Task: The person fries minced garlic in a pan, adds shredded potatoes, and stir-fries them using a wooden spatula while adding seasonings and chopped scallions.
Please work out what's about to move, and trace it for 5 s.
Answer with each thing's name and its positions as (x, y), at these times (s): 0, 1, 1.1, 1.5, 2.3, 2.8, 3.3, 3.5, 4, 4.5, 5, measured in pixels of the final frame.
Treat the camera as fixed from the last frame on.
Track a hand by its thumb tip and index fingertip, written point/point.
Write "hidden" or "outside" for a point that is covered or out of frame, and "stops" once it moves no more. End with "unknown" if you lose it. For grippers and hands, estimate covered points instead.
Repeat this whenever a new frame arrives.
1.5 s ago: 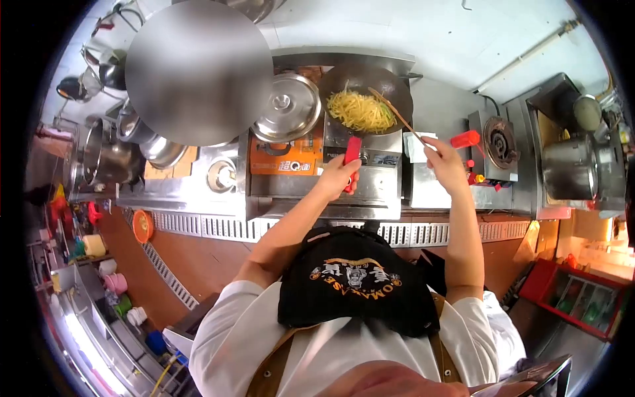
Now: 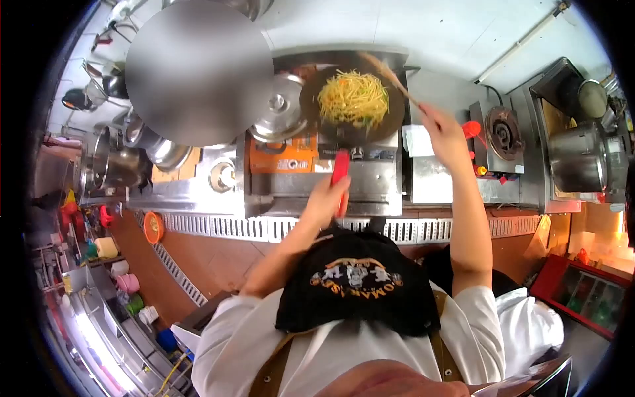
black wok with red handle: (351, 107) (367, 103) (367, 101) (360, 96) (356, 95) (359, 97) (360, 100) (357, 123) (373, 101) (380, 124) (364, 104)
wooden spatula: (397, 84) (416, 114) (410, 107) (371, 117) (386, 99) (399, 92) (384, 108) (388, 116) (426, 93) (450, 102) (424, 99)
shredded potatoes with scallions: (353, 98) (365, 108) (365, 105) (356, 100) (360, 100) (362, 101) (359, 104) (354, 131) (371, 109) (383, 107) (362, 104)
left hand: (350, 180)/(347, 193) (372, 154)/(371, 162) (371, 158)/(370, 164) (366, 158)/(366, 165) (358, 157)/(357, 164) (357, 156)/(359, 164) (361, 158)/(361, 166) (354, 188)/(353, 196) (378, 151)/(377, 162) (385, 197)/(384, 205) (375, 162)/(375, 168)
right hand: (427, 120)/(423, 109) (440, 137)/(433, 132) (426, 121)/(422, 119) (392, 133)/(390, 128) (399, 116)/(397, 111) (410, 111)/(406, 108) (399, 119)/(396, 116) (418, 140)/(414, 132) (450, 131)/(443, 119) (474, 141)/(465, 131) (429, 142)/(425, 139)

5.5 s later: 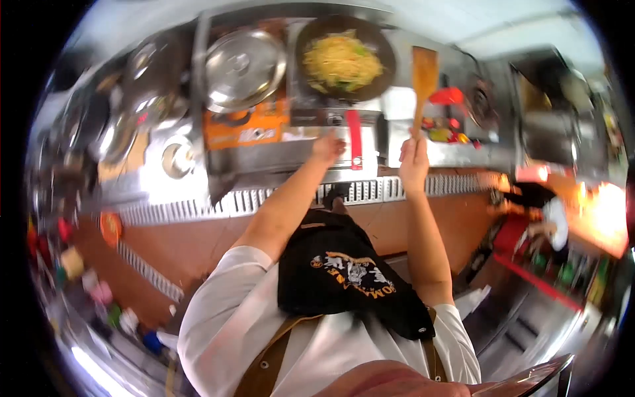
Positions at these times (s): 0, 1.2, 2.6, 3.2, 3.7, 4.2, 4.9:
black wok with red handle: (345, 62) (378, 130) (429, 362) (424, 358) (419, 355) stops
wooden spatula: (420, 99) (389, 314) (429, 364) (400, 358) (390, 366) (414, 370) (389, 369)
shredded potatoes with scallions: (342, 63) (380, 141) (430, 368) (419, 373) (412, 379) (404, 385) (397, 383)
left hand: (331, 129)/(337, 135) (338, 192)/(327, 198) (397, 344)/(399, 341) (393, 346)/(395, 342) (387, 340)/(390, 335) stops
right hand: (411, 140)/(408, 132) (366, 323)/(369, 316) (414, 367)/(419, 366) (387, 365)/(396, 360) (377, 374)/(385, 370) (404, 373)/(410, 370) (380, 376)/(383, 372)

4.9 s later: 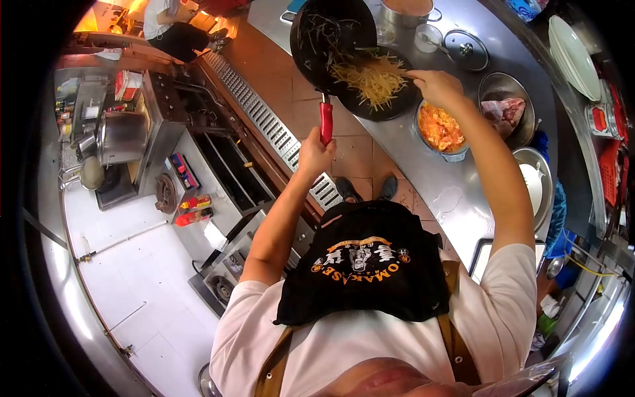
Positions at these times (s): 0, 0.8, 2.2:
wooden spatula: (395, 72) (343, 41) (395, 67)
right hand: (417, 80)/(411, 73) (369, 61)/(360, 49) (423, 75)/(412, 67)

